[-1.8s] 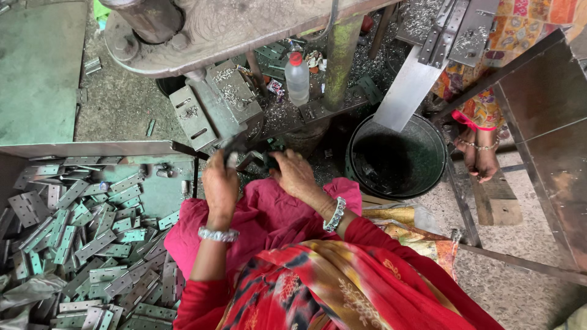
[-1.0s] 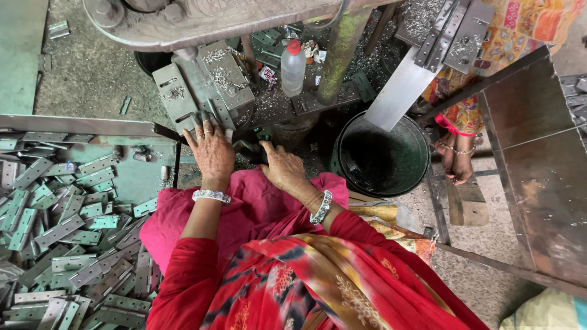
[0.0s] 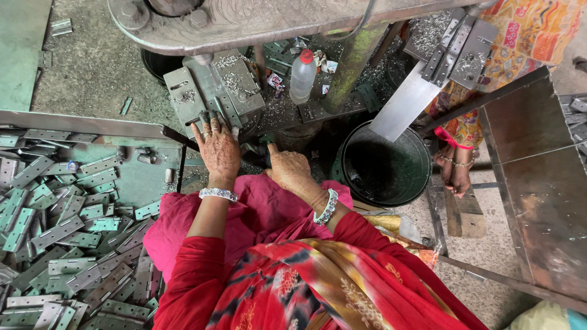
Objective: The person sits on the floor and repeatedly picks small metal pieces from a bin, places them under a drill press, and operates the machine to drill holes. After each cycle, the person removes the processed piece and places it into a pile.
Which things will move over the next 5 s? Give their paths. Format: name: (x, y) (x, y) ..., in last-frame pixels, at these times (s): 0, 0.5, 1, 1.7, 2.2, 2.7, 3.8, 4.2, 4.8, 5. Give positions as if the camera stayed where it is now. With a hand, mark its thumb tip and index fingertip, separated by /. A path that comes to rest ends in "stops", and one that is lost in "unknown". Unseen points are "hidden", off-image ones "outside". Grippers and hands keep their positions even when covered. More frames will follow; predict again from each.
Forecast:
bent metal press lever with dark grip: (258, 149) (259, 151) (261, 149) (265, 150) (267, 154) (271, 163) (246, 151) (248, 150) (252, 152) (255, 151)
steel hinge with holes: (221, 110) (222, 111) (223, 101) (221, 97) (217, 89) (214, 83) hidden hidden hidden hidden
steel hinge with holes: hidden hidden hidden hidden hidden hidden (216, 129) (220, 106) (217, 114) (220, 115)
left hand: (235, 129)/(219, 120) (235, 128)/(217, 115) (238, 114)/(220, 104) (233, 118)/(222, 109) (228, 111)/(215, 94) (225, 102)/(213, 87) (223, 131)/(206, 125) (222, 108)/(217, 102) (230, 123)/(206, 114) (235, 128)/(216, 111)
right hand: (266, 173)/(272, 145) (267, 174)/(273, 147) (275, 173)/(280, 144) (284, 175)/(289, 151) (279, 176)/(290, 157) (275, 177)/(288, 157) (258, 162)/(264, 151) (262, 157)/(266, 150) (263, 164)/(268, 152) (264, 165)/(271, 152)

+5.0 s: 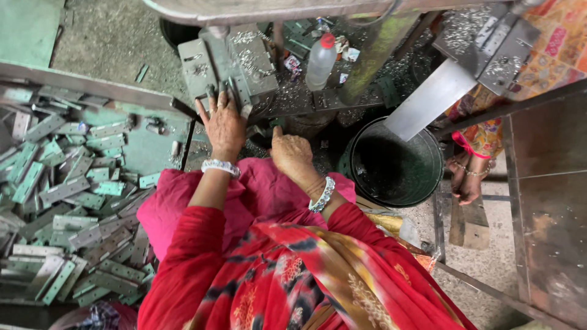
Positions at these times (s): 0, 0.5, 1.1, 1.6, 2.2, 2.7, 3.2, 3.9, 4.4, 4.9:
bent metal press lever with dark grip: (264, 133) (270, 130) (274, 131) (275, 133) (281, 146) (262, 124) (264, 125) (249, 128) (238, 125) hidden
steel hinge with holes: (232, 92) (235, 79) (230, 66) (225, 58) (223, 50) stops
steel hinge with holes: hidden hidden hidden hidden hidden hidden (126, 131) (133, 146) (184, 129) (250, 118)
left hand: (247, 108)/(229, 88) (245, 93)/(237, 85) (247, 87)/(237, 76) (243, 80)/(231, 63) (242, 69)/(232, 51) (163, 110)/(156, 108) (136, 137)/(120, 120) (142, 147)/(127, 140) (190, 131)/(170, 105) (248, 109)/(231, 97)
right hand: (271, 149)/(280, 136) (281, 150)/(292, 131) (286, 153)/(300, 138) (285, 155)/(299, 140) (284, 161)/(297, 142) (277, 123)/(282, 111) (273, 132)/(280, 121) (259, 128)/(270, 123) (243, 144)/(244, 116) (253, 140)/(254, 103)

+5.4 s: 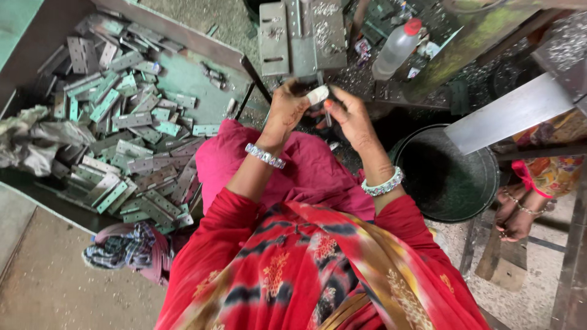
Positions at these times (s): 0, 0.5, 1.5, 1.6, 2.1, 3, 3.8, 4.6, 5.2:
bent metal press lever with dark grip: hidden hidden (325, 129) (324, 125) (323, 118) (322, 117) (321, 109) (321, 109) (325, 127)
steel hinge with holes: (323, 99) (327, 88) (301, 49) (301, 47) (301, 35) (299, 23) hidden hidden hidden
steel hinge with holes: hidden hidden hidden hidden hidden hidden (306, 50) (302, 46) (302, 35)
left hand: (317, 93)/(312, 81) (315, 81)/(310, 74) (309, 69)/(301, 60) (307, 70)/(301, 59) (303, 59)/(298, 49) (307, 47)/(298, 30) (319, 56)/(310, 43) (310, 66)/(299, 53) (308, 59)/(299, 43)
right hand: (327, 103)/(320, 87) (345, 93)/(345, 79) (321, 144)/(340, 128) (323, 142)/(343, 125) (323, 138)/(342, 126) (326, 138)/(342, 116) (324, 122)/(336, 105) (328, 138)/(339, 105) (323, 141)/(341, 129)

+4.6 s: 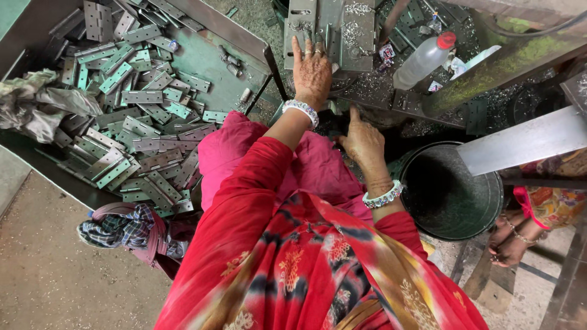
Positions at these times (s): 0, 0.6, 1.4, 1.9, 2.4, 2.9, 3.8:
bent metal press lever with dark grip: (336, 110) (336, 129) (338, 119) (345, 109) (340, 103) (337, 103) (335, 108)
steel hinge with holes: (327, 44) (328, 32) (328, 17) (330, 13) (330, 13) (330, 13) hidden
steel hinge with holes: hidden hidden hidden hidden (212, 80) (219, 78) (326, 51)
left hand: (331, 65)/(320, 50) (329, 58)/(322, 40) (328, 51)/(325, 31) (311, 44)/(308, 34) (212, 75)/(212, 70) (222, 74)/(219, 71) (332, 72)/(323, 60)
right hand: (338, 140)/(354, 109) (332, 142)/(352, 133) (339, 140)/(358, 136) (354, 127)/(371, 106) (351, 108)/(361, 98) (343, 107)/(353, 99) (334, 124)/(354, 104)

